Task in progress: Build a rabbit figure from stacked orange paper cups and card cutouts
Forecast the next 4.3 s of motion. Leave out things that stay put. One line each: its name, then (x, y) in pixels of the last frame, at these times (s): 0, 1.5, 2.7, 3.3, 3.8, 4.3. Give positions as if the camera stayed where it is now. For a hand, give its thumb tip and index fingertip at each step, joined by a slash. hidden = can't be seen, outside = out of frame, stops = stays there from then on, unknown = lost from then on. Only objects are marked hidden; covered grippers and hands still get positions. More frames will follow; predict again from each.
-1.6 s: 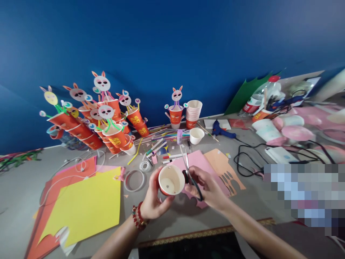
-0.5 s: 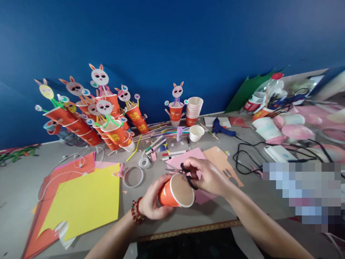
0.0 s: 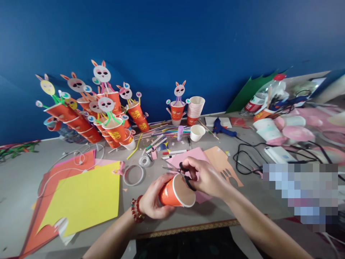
orange paper cup: (177, 192) (175, 187) (175, 188) (175, 189) (171, 185) (165, 190)
black-handled scissors: (182, 171) (184, 168) (186, 167) (186, 167) (200, 168) (202, 176)
left hand: (174, 212)/(176, 177) (173, 209)/(172, 174) (173, 210)/(172, 174) (172, 213)/(172, 175) (164, 206)/(168, 173) (151, 191)/(165, 175)
right hand: (187, 179)/(184, 172) (187, 177)/(185, 170) (185, 175)/(187, 170) (185, 176)/(188, 171) (195, 177)/(202, 174) unknown

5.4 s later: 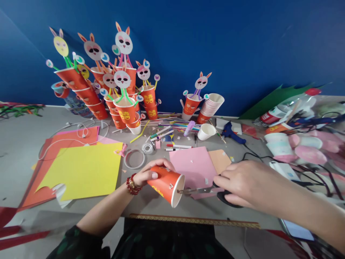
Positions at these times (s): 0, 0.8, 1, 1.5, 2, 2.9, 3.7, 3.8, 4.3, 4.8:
black-handled scissors: (208, 191) (203, 189) (203, 189) (203, 191) (203, 190) (202, 190) (203, 190) (203, 190) (202, 190) (199, 189)
left hand: (156, 177)/(171, 171) (154, 176)/(170, 174) (154, 175)/(170, 173) (154, 174)/(169, 173) (155, 174)/(170, 174) (154, 173)/(169, 172) (154, 172)/(169, 171) stops
right hand: (219, 189)/(227, 189) (221, 176)/(226, 186) (220, 179)/(225, 185) (222, 186)/(222, 185) (218, 183)/(221, 185) (219, 185)/(222, 186) (219, 187)/(222, 186) (218, 186)/(222, 186) (220, 186)/(221, 186) (210, 185)/(218, 186)

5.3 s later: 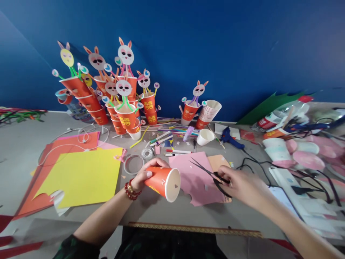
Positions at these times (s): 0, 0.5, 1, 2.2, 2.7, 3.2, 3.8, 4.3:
orange paper cup: (163, 182) (169, 184) (180, 176) (156, 167) (157, 180) (160, 160) (160, 157) (159, 160)
black-handled scissors: (212, 175) (189, 175) (198, 169) (209, 167) (208, 168) (204, 168) (203, 170) (197, 172)
left hand: (151, 173)/(165, 168) (156, 179)/(169, 169) (168, 182)/(175, 161) (157, 176)/(157, 162) (149, 188)/(156, 172) (156, 162)/(161, 154) (162, 163)/(163, 152) (158, 168)/(155, 151)
right hand: (215, 181)/(222, 180) (179, 183)/(187, 178) (188, 172)/(195, 172) (198, 165)/(196, 169) (196, 166)/(195, 169) (192, 169)/(194, 170) (191, 170)/(193, 173) (185, 173)/(188, 171)

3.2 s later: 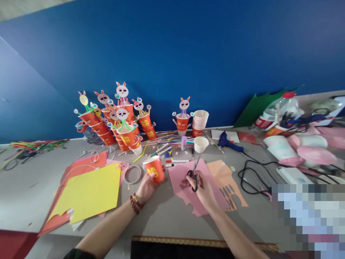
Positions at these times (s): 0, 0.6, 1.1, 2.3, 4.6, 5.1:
black-handled scissors: (194, 173) (192, 174) (189, 177) (216, 166) (216, 169) (216, 169)
yellow pipe cleaner: (142, 153) (142, 153) (142, 153) (142, 153) (159, 150) (146, 150)
left hand: (153, 173)/(158, 165) (158, 173)/(160, 163) (158, 180)/(155, 163) (160, 199)/(169, 198) (141, 171)/(145, 168) (129, 168)/(133, 164)
right hand: (186, 176)/(191, 178) (186, 178)/(190, 180) (181, 181)/(185, 179) (219, 167)/(220, 167) (183, 170)/(181, 170) (161, 142)/(162, 137)

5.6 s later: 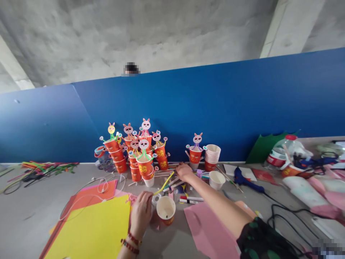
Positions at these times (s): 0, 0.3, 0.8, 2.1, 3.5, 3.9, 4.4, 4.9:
orange paper cup: (166, 210) (166, 210) (166, 210) (167, 212) (182, 233) (166, 207) (163, 205) (164, 204)
pink card sheet: (209, 230) (209, 230) (209, 230) (209, 230) (209, 230) (209, 230) (209, 230) (221, 227)
yellow pipe cleaner: (164, 184) (166, 187) (177, 194) stops
left hand: (150, 197)/(154, 197) (151, 197)/(156, 198) (163, 217)/(161, 193) (170, 219)/(157, 190) (181, 249)/(176, 206) (167, 216)/(157, 190) (165, 212)/(153, 188) unknown

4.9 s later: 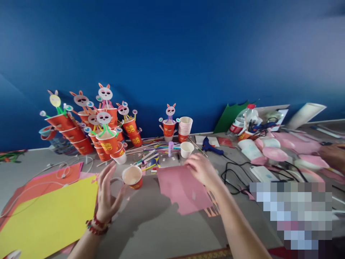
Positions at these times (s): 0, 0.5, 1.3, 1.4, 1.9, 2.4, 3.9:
pink card sheet: (184, 187) (209, 160) (165, 208) (166, 206) (168, 205) (168, 206) (175, 196)
right hand: (192, 164)/(186, 166) (236, 157)/(234, 155) (185, 186)/(176, 180) (185, 185)/(176, 181) (186, 184)/(177, 180) (188, 183)/(179, 177) (191, 177)/(188, 173)

